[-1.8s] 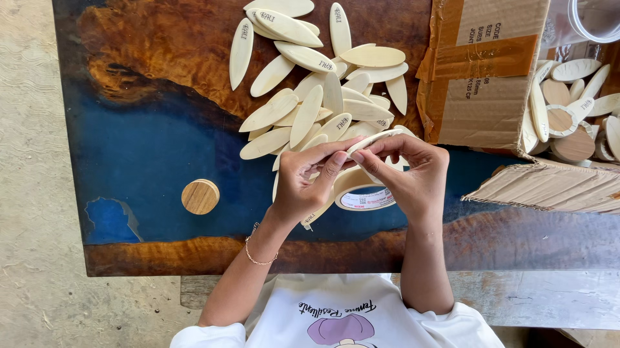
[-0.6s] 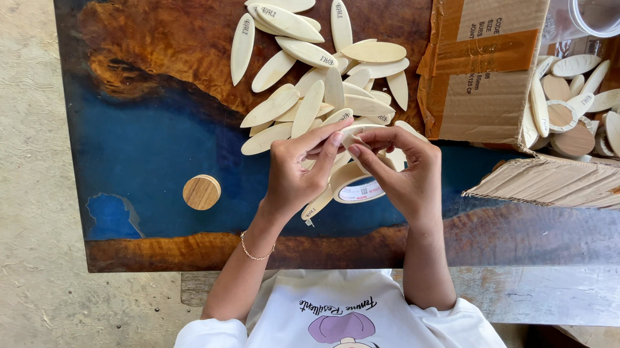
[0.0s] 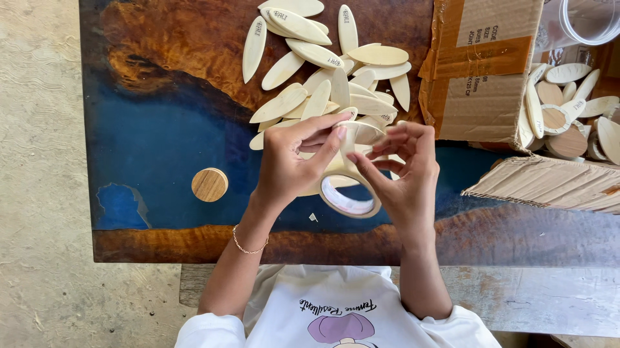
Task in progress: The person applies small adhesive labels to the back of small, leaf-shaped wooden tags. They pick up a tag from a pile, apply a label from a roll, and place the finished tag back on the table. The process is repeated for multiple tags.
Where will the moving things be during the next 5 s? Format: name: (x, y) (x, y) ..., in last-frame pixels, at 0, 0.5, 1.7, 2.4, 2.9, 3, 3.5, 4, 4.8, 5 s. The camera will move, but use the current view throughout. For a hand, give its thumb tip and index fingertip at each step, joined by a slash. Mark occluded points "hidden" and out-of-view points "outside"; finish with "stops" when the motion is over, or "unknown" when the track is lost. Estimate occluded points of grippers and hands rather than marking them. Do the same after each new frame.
masking tape roll: (350, 191) (378, 193) (385, 198) (328, 219) (336, 212) (338, 210) (331, 209) stops
leaf-shaped wooden tag: (358, 130) (354, 134) (342, 129) (362, 180) (372, 161) (374, 161) (374, 163) (373, 167) stops
left hand: (344, 131)/(351, 113) (336, 133)/(345, 119) (320, 125)/(330, 116) (353, 164)/(367, 154) (357, 179)/(351, 171) (361, 180)/(357, 171) (362, 175)/(358, 170) stops
right hand: (352, 153)/(390, 135) (360, 180)/(353, 156) (365, 183)/(360, 168) (365, 197)/(368, 177) (374, 171)/(379, 165) (372, 171)/(377, 163) (367, 177)/(372, 172) (364, 178)/(370, 173) stops

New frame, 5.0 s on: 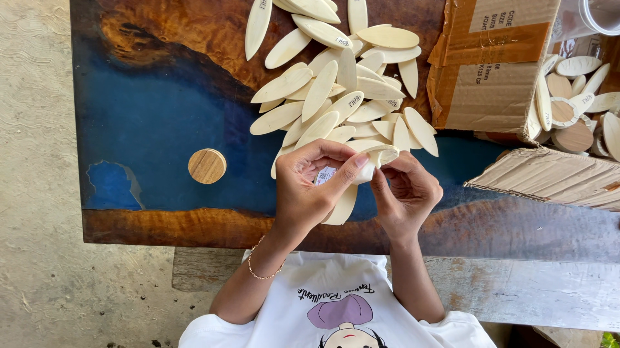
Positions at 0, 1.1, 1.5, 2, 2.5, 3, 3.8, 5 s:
masking tape roll: (337, 195) (357, 187) (356, 187) (356, 187) (352, 182) (349, 180) (347, 179) (343, 193)
leaf-shaped wooden tag: (381, 155) (386, 139) (385, 142) (384, 143) (386, 142) (387, 147) (388, 149) (389, 138)
left hand: (366, 159)/(361, 157) (374, 144)/(369, 139) (373, 146)/(368, 140) (374, 146)/(368, 142) (373, 153)/(368, 146) (375, 153)/(370, 149) (374, 157)/(365, 154) (350, 220)/(360, 165)
right hand: (368, 163)/(374, 158) (371, 151)/(381, 145) (370, 151)/(380, 144) (372, 154)/(383, 146) (372, 154)/(382, 148) (374, 156)/(384, 151) (374, 156)/(384, 150) (379, 147)/(384, 145)

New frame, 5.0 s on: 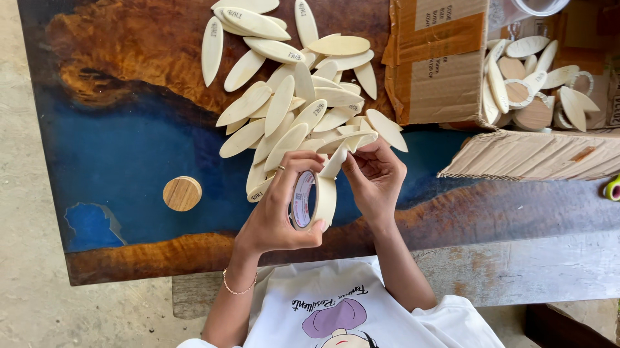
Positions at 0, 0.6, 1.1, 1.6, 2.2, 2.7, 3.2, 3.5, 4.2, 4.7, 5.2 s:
masking tape roll: (312, 201) (298, 195) (297, 192) (300, 192) (307, 190) (298, 191) (293, 194) (292, 194) (295, 193) (295, 195) (292, 175)
leaf-shaped wooden tag: (351, 141) (343, 146) (351, 151) (350, 156) (346, 159) (347, 146) (345, 147) (344, 145) (347, 149) (349, 153) (352, 130)
left hand: (323, 227)/(324, 171) (319, 187)/(314, 175) (319, 180)/(322, 172) (317, 183)/(316, 171) (325, 179)/(317, 178) (322, 176)/(314, 176) (321, 177)/(312, 177) (317, 176)/(309, 176) (322, 181)/(314, 180) (323, 182)/(316, 188) (322, 162)/(310, 167)
right hand: (342, 151)/(348, 149) (336, 157)/(342, 154) (338, 159)/(346, 154) (341, 167)/(348, 161) (339, 167)/(349, 161) (336, 161)/(338, 154) (346, 149)/(347, 143) (351, 145)/(346, 148) (352, 142)/(350, 144) (355, 148)/(355, 146) (356, 123)/(355, 118)

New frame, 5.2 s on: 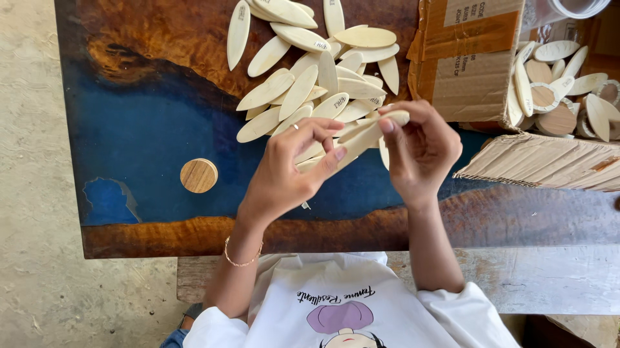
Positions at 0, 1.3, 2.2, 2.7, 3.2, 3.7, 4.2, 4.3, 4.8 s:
masking tape roll: (315, 164) (326, 145) (309, 146) (308, 149) stops
leaf-shaped wooden tag: (378, 123) (401, 119) (378, 124) (377, 129) (377, 130) (376, 132) (375, 132) (374, 132) (357, 123)
left hand: (347, 153)/(333, 157) (363, 141)/(350, 145) (355, 130)/(338, 139) (356, 134)/(337, 144) (355, 138)/(338, 144) (355, 137)/(338, 145) (355, 136)/(338, 146) (353, 136)/(335, 146) (344, 124)/(327, 138)
right hand: (383, 116)/(382, 112) (411, 121)/(413, 113) (383, 121)/(389, 116) (384, 126)/(389, 122) (386, 128)/(389, 123) (383, 129)/(387, 123) (383, 128)/(387, 124) (382, 129)/(387, 124) (349, 147)/(371, 110)

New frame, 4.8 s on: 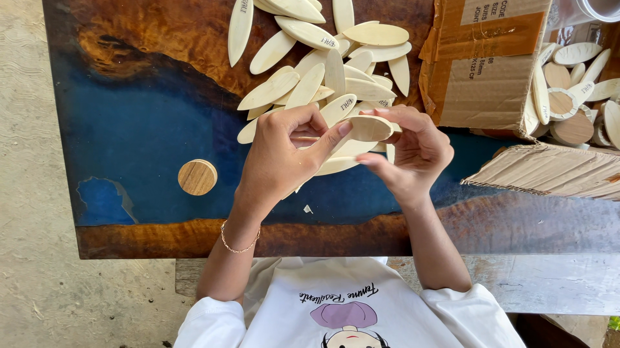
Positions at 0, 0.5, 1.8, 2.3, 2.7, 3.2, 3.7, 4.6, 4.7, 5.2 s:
masking tape roll: (312, 159) (316, 154) (316, 159) (315, 159) (313, 159) (318, 159) (320, 158) (335, 182) stops
leaf-shaped wooden tag: (366, 128) (384, 121) (383, 128) (381, 132) (373, 127) (379, 123) (381, 125) (392, 130) stops
left hand: (353, 129)/(333, 142) (359, 136)/(338, 144) (363, 137)/(340, 147) (363, 139)/(340, 150) (356, 132)/(334, 149) (361, 134)/(337, 149) (364, 137)/(340, 148) (364, 145)/(352, 143) (366, 145)/(353, 143) (365, 146)/(355, 148)
right hand: (357, 154)/(382, 114) (372, 124)/(385, 110) (379, 129)/(393, 118) (376, 131)/(389, 120) (366, 129)/(380, 114) (377, 121)/(384, 114) (394, 118)/(387, 114) (415, 130)/(397, 115) (417, 132)/(397, 120) (424, 135)/(399, 126)

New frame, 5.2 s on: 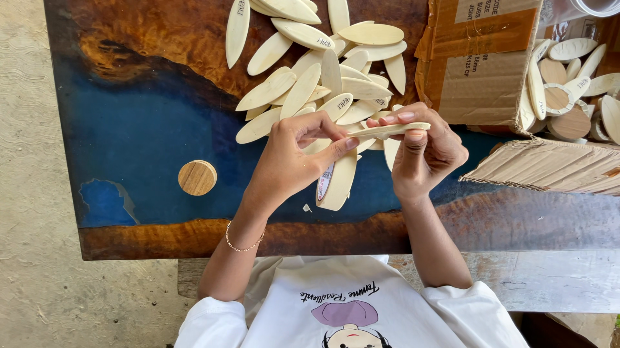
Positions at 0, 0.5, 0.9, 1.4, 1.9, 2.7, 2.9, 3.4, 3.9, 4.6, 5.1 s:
masking tape roll: (335, 181) (334, 192) (337, 193) (342, 192) (344, 192) (368, 186) (370, 182) (366, 177) (370, 167) stops
leaf-shaped wooden tag: (389, 130) (388, 126) (386, 126) (384, 136) (367, 136) (346, 120) (347, 119) (341, 124) (321, 106) (311, 100) (319, 101)
left hand: (361, 143)/(351, 146) (358, 155)/(350, 155) (362, 164)/(353, 159) (358, 156)/(371, 143) (357, 154)/(373, 135) (340, 131)/(358, 110) (341, 132)/(361, 112) (340, 132)/(361, 90) (315, 103)/(338, 90) (308, 97)/(331, 76) (316, 101)/(335, 77)
right hand: (418, 131)/(394, 123) (409, 110)/(395, 105) (403, 102)/(389, 101) (397, 120)/(382, 113) (389, 122)/(369, 99) (355, 158)/(348, 163) (347, 151)/(342, 152) (342, 141)/(340, 147) (337, 141)/(340, 139) (340, 142)/(343, 138) (340, 142)/(343, 150)

